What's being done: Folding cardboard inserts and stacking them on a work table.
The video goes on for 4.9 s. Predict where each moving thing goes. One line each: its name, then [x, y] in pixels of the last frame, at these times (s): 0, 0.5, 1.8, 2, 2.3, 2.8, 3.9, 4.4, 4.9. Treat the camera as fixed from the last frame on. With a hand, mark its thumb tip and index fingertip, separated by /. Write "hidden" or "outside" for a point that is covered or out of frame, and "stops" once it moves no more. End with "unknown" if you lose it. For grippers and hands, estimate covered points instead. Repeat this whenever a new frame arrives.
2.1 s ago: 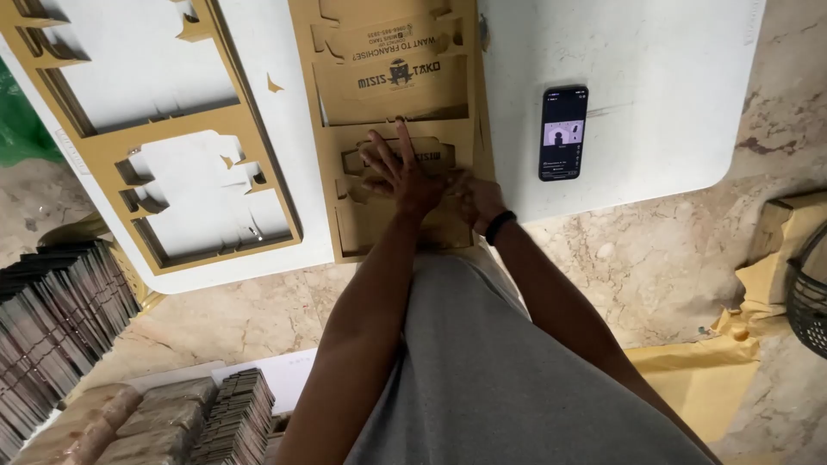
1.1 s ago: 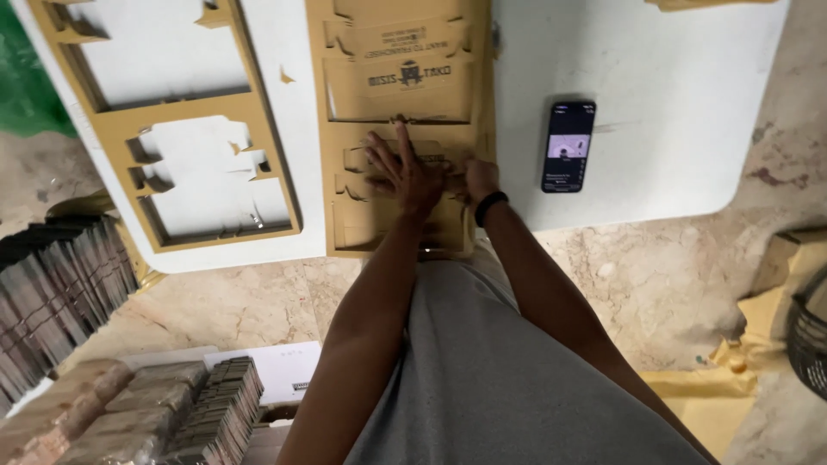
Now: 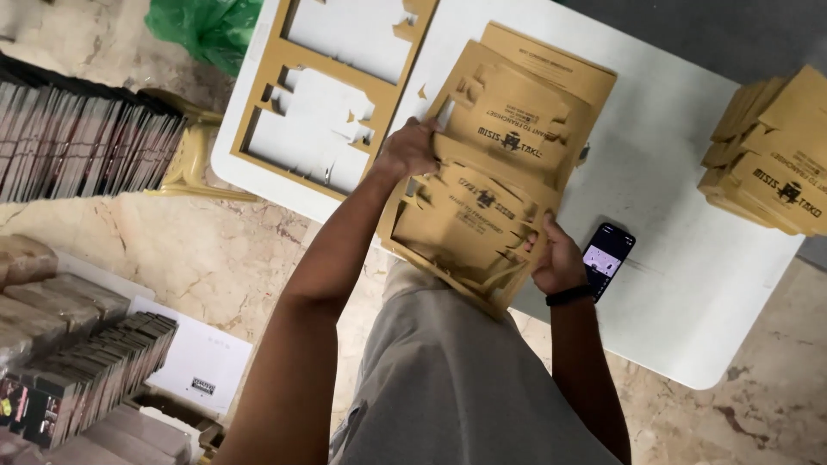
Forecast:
die-cut cardboard frame: [494, 168] [505, 181] [357, 68] [301, 33] [277, 55] [289, 1] [345, 68] [345, 64] [338, 62]
bunch of printed cardboard box cutouts: [470, 226] [500, 216] [467, 200] stops
left hand: [432, 171]/[439, 133] [470, 170]/[481, 128] [259, 84]/[242, 19] [181, 39]/outside [164, 50]/outside outside [291, 66]/[295, 38] [287, 62]/[292, 34] [303, 131]/[305, 100]
right hand: [546, 212]/[533, 222] [566, 223]/[552, 225] [433, 128]/[465, 78] [373, 98]/[404, 41] [345, 116]/[374, 70] [351, 59]/[380, 15] [378, 100]/[394, 77] [378, 98]/[396, 72] [501, 203]/[523, 196]

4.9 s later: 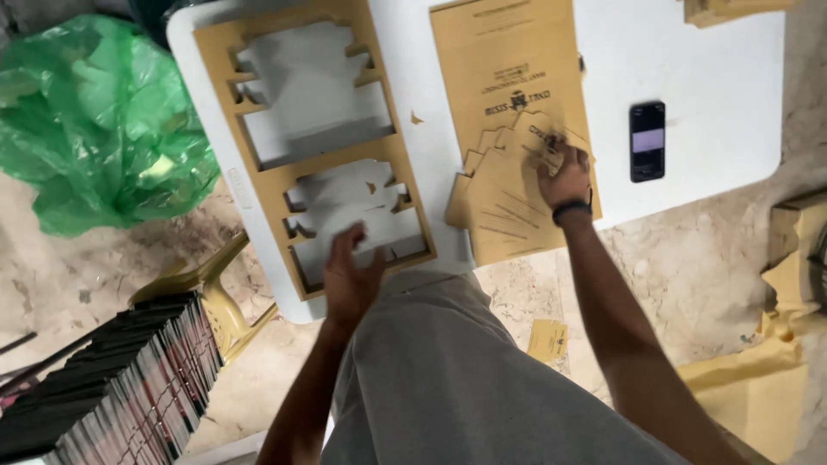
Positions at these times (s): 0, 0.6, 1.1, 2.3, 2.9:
bunch of printed cardboard box cutouts: [519, 181] [524, 200] [549, 211] [601, 177] [579, 189]
left hand: [380, 251]/[362, 225] [490, 196]/[454, 182] [531, 237]/[491, 235] [569, 210]/[537, 192] [530, 211]/[524, 207]
right hand: [543, 164]/[557, 145] [540, 167]/[553, 139] [573, 218]/[586, 192] [628, 177]/[639, 154] [651, 179]/[702, 134]

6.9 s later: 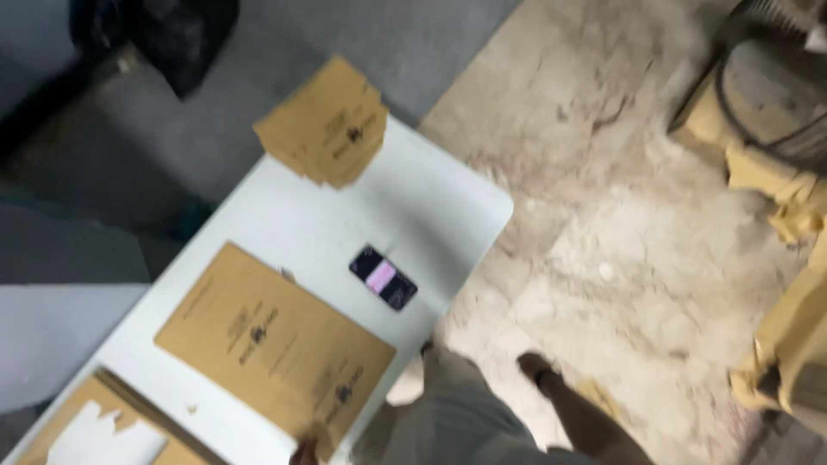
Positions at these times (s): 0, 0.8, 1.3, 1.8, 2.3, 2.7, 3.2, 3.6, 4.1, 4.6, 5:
printed cardboard sheets with silver backing: [277, 346] [277, 346] [277, 346] [277, 346] [277, 346] [277, 346] [266, 331] [261, 331] [258, 330] [265, 335] [251, 310]
left hand: [323, 433]/[323, 422] [337, 423]/[310, 421] [337, 418]/[315, 421] [340, 415]/[316, 418] [333, 412]/[307, 422] [320, 443]/[304, 446] [311, 445]/[302, 447] [287, 442]/[288, 438] [287, 429]/[294, 425] [208, 427]/[227, 414] [222, 376]/[233, 380]
right hand: [523, 361]/[521, 367] [527, 374]/[525, 353] [521, 378]/[517, 363] [525, 371]/[529, 380] [505, 340]/[504, 338] [412, 327]/[426, 330] [383, 339]/[383, 321] [371, 330]/[376, 316] [359, 328]/[361, 312] [298, 290]/[301, 280] [274, 290]/[287, 286]

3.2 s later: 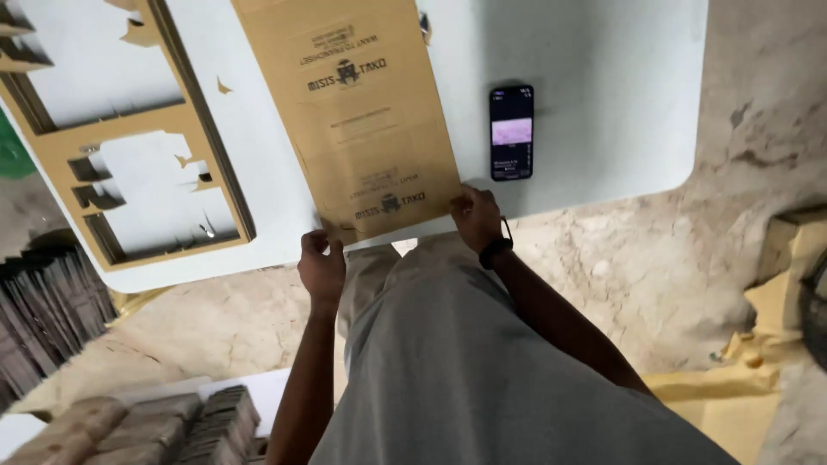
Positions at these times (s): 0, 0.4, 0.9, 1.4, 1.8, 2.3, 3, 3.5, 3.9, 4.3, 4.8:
printed cardboard sheets with silver backing: [354, 96] [359, 95] [360, 92] [365, 106] [361, 61] [358, 54] [368, 94] [367, 128] [366, 106] [372, 112] [366, 115]
left hand: [334, 242]/[322, 235] [322, 228]/[321, 223] [326, 215]/[327, 212] [260, 157]/[282, 157] [288, 107]/[289, 116] [294, 136]/[285, 140] [239, 142]/[279, 137] [248, 186]/[278, 183] [307, 209]/[273, 175] [336, 207]/[332, 213] [338, 212]/[332, 216]
right hand: [452, 203]/[463, 187] [461, 193]/[471, 182] [463, 188]/[471, 170] [436, 92]/[442, 81] [411, 67]/[423, 73] [444, 61]/[443, 77] [478, 106]/[451, 136] [459, 130]/[446, 145] [449, 151]/[454, 132] [439, 181]/[446, 162] [315, 195]/[339, 209]

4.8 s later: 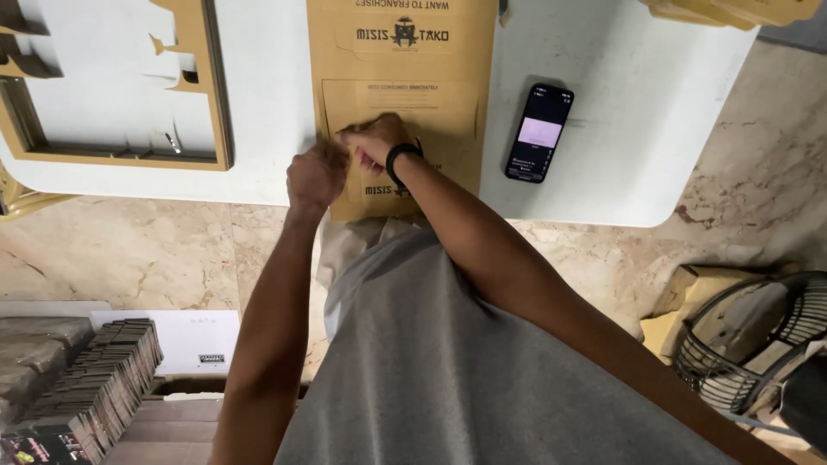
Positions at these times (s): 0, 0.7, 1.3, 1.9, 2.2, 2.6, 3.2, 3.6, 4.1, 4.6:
left hand: [343, 161]/[333, 163] [345, 148]/[334, 138] [338, 156]/[333, 161] [342, 159]/[331, 165] [348, 183]/[342, 184] [344, 188]/[340, 187] [354, 172]/[335, 168] [352, 165]/[347, 165] [359, 161]/[347, 168] [346, 154]/[332, 166]
right hand: [332, 136]/[354, 159] [367, 137]/[373, 161] [334, 166]/[360, 184] [349, 160]/[366, 180] [346, 193]/[383, 204] [347, 190]/[378, 199] [363, 178]/[381, 193] [371, 177]/[383, 193] [374, 174]/[381, 191] [367, 178]/[372, 190]

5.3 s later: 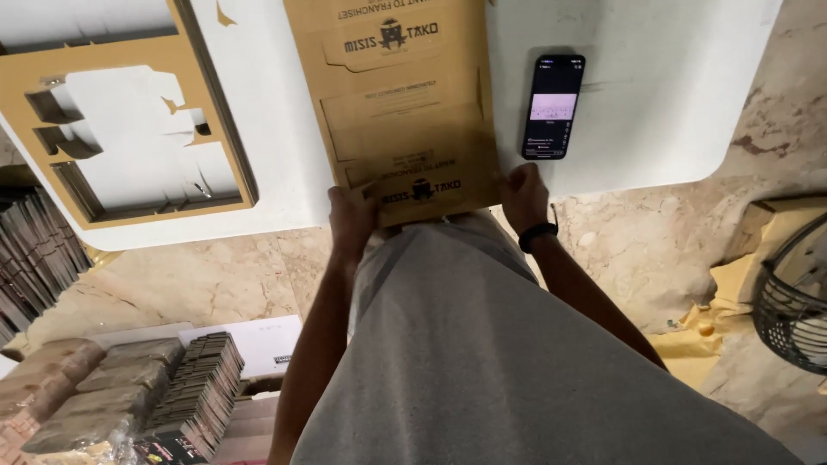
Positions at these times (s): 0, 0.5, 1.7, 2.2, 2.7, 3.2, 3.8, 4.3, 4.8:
left hand: [375, 198]/[351, 193] [441, 185]/[451, 115] [465, 174]/[458, 112] [450, 169]/[453, 97] [455, 157]/[437, 79] [466, 156]/[439, 82] [439, 155]/[432, 105] [348, 176]/[329, 170] [357, 172]/[348, 175]
right hand: [496, 173]/[511, 177] [486, 175]/[477, 179] [458, 177]/[462, 184] [480, 147]/[490, 159] [466, 142]/[480, 154] [463, 143]/[484, 169] [485, 142]/[485, 143] [459, 143]/[464, 126] [360, 165]/[373, 183]

